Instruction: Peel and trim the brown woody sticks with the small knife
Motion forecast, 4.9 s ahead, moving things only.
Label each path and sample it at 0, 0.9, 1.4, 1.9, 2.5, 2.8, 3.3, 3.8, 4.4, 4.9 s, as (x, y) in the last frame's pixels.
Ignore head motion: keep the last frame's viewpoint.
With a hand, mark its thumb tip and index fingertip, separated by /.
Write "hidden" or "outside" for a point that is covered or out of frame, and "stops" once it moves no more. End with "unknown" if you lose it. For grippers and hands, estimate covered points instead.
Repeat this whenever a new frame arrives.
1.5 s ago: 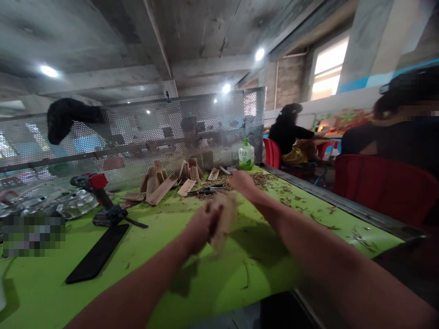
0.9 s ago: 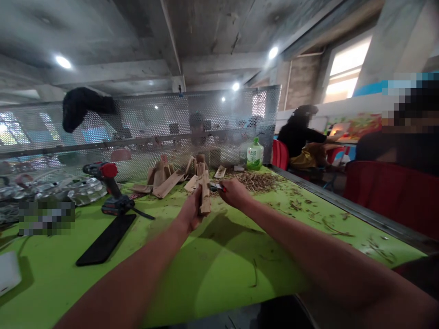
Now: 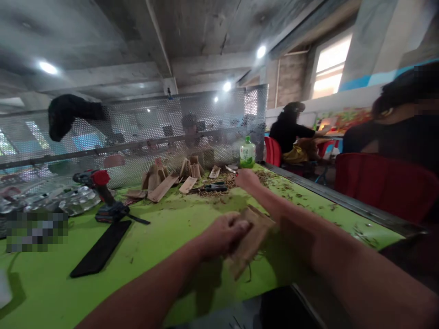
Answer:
flat brown wood piece: (249, 241) (196, 192) (199, 193) (239, 224) (199, 194) (203, 195) (240, 233) (199, 196) (207, 200) (208, 204)
small red-handled knife: (235, 173) (210, 193) (210, 193) (240, 170) (209, 194) (212, 188) (247, 170) (215, 186) (220, 183) (231, 171)
left hand: (238, 209)/(239, 214) (192, 181)/(199, 187) (198, 181)/(200, 190) (234, 207)/(235, 209) (198, 182)/(202, 188) (202, 185)/(205, 190) (233, 208)/(234, 212) (197, 186)/(201, 192) (205, 187)/(208, 196) (208, 193)/(211, 195)
right hand: (236, 179)/(235, 179) (212, 195)/(212, 197) (213, 195)/(212, 195) (240, 176)/(239, 178) (213, 195)/(212, 196) (217, 189)/(218, 190) (243, 174)/(244, 176) (217, 188)/(216, 190) (220, 183)/(220, 184) (231, 174)/(229, 176)

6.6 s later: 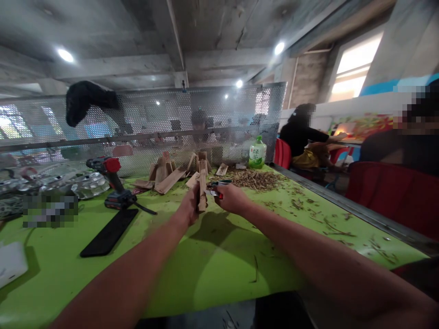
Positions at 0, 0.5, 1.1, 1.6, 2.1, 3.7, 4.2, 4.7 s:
flat brown wood piece: (202, 190) (206, 193) (214, 202) (202, 190) (207, 191) (225, 210) (205, 193) (205, 192)
small red-handled knife: (216, 194) (215, 193) (242, 174) (215, 194) (217, 190) hidden (220, 187) (216, 192)
left hand: (200, 181)/(203, 190) (206, 181)/(213, 188) (213, 185)/(220, 196) (198, 179)/(207, 185) (203, 180)/(212, 188) (225, 191)/(228, 203) (201, 183)/(207, 190) (201, 182)/(207, 188)
right hand: (217, 198)/(214, 195) (221, 191)/(222, 193) (242, 177)/(242, 180) (218, 196)/(218, 198) (222, 190)/(221, 193) unknown

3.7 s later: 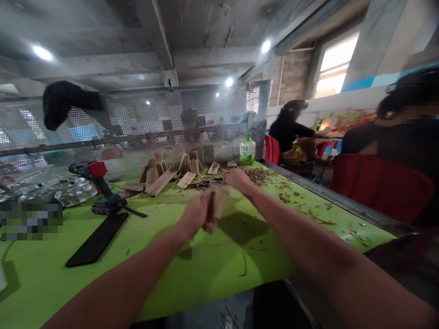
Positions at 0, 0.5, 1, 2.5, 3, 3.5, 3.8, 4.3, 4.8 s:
flat brown wood piece: (217, 208) (197, 193) (196, 192) (199, 193) (207, 197) (232, 214) (199, 194) (198, 192) (215, 203)
small red-handled knife: hidden (212, 186) (208, 192) (207, 191) (218, 181) (220, 178) (221, 176) (208, 190) (232, 171)
left hand: (216, 190)/(219, 202) (193, 183)/(198, 190) (192, 182)/(199, 188) (195, 181)/(199, 189) (200, 184)/(205, 190) (226, 196)/(227, 209) (195, 183)/(201, 192) (195, 179)/(200, 188) (211, 186)/(219, 196)

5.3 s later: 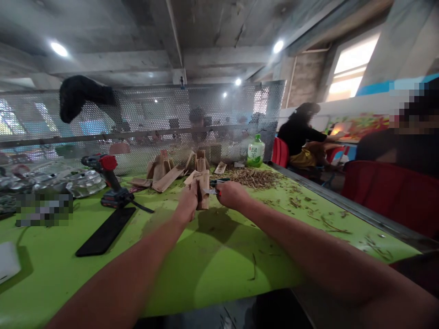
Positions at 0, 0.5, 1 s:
flat brown wood piece: (204, 190) (214, 196) (232, 207)
small red-handled knife: (215, 192) (224, 182) (260, 166)
left hand: (199, 177)/(203, 186) (207, 183)/(212, 191) (229, 192)/(231, 208)
right hand: (219, 193)/(219, 195) (228, 184)/(227, 185) (255, 171)/(256, 173)

